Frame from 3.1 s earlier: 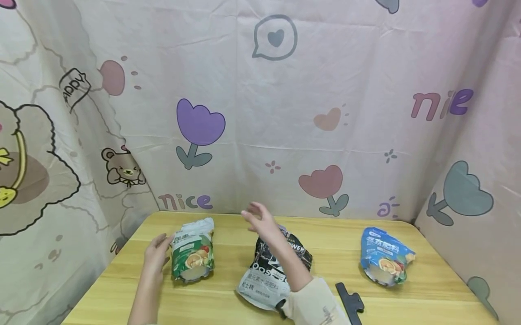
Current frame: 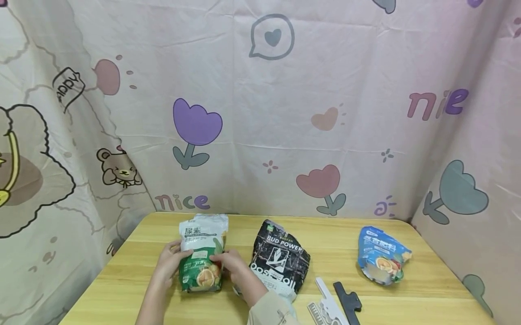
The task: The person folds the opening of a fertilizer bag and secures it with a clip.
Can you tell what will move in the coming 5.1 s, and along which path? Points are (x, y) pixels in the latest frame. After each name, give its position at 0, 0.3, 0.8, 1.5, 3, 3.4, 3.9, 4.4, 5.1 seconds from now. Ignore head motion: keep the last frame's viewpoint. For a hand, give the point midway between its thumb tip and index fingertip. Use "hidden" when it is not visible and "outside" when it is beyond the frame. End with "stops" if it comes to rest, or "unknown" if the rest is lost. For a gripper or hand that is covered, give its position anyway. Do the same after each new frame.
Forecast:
green and white fertilizer bag: (202, 254) (202, 253) (202, 248) (197, 257) (196, 257) (196, 259) (197, 261) (197, 265) (198, 266)
left hand: (177, 247) (173, 242) (173, 235) (162, 237) (158, 238) (159, 234) (180, 243) (190, 244) (190, 246)
right hand: (206, 260) (206, 258) (208, 251) (210, 236) (212, 228) (202, 235) (200, 240) (194, 245) (194, 244)

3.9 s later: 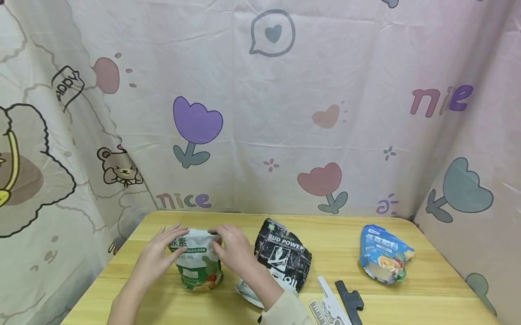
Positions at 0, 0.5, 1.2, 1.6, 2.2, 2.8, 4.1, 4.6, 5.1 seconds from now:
left hand: (181, 242) (191, 243) (191, 245) (192, 246) (195, 244) (194, 244) (178, 245) (175, 246) (174, 248)

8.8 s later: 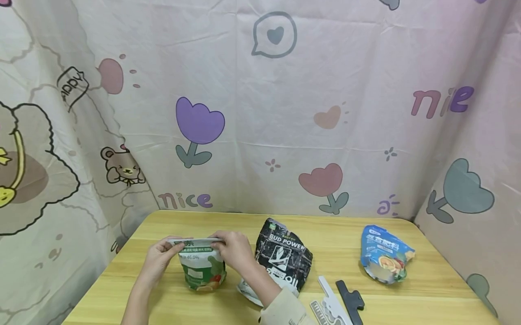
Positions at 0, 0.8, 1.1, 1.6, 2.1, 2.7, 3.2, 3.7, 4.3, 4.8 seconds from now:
white piano-key clip: (333, 300) (333, 300) (332, 298) (331, 296) (329, 293) (340, 294) (341, 294) (334, 263) (301, 238) (252, 215)
right hand: (203, 245) (219, 236) (249, 244) (305, 290) (325, 309) (336, 286) (338, 289) (336, 256) (306, 234) (256, 210)

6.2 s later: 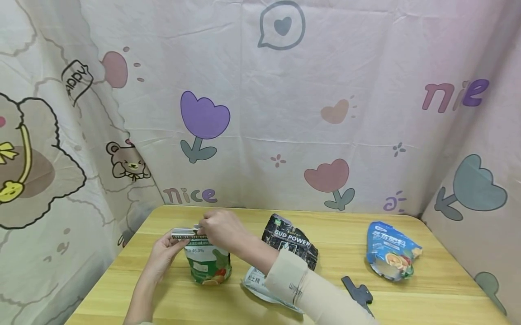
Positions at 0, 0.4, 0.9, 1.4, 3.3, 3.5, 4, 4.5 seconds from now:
green and white fertilizer bag: (208, 260) (208, 260) (208, 260) (209, 259) (208, 256) (202, 254) (197, 252) (198, 253)
white piano-key clip: (195, 232) (195, 233) (194, 235) (201, 233) (217, 232) (209, 230) stops
left hand: (181, 238) (182, 240) (182, 239) (181, 239) (189, 256) (181, 253) (176, 249) (199, 240)
right hand: (191, 232) (190, 233) (189, 234) (215, 230) (199, 265) (191, 262) (189, 259) (219, 244)

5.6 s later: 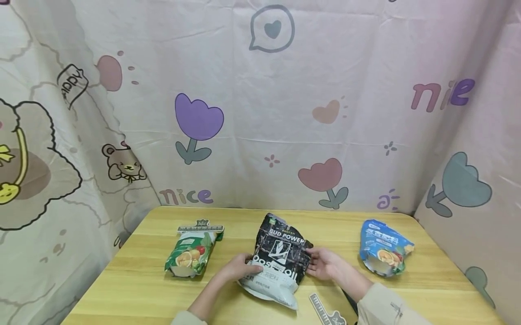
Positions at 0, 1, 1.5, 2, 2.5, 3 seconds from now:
black and white Bud Power soil bag: (278, 260) (276, 257) (279, 251) (286, 255) (286, 255) (285, 250)
left hand: (251, 266) (253, 267) (261, 269) (267, 262) (265, 241) (261, 239)
right hand: (300, 255) (300, 239) (303, 233) (319, 245) (317, 247) (314, 246)

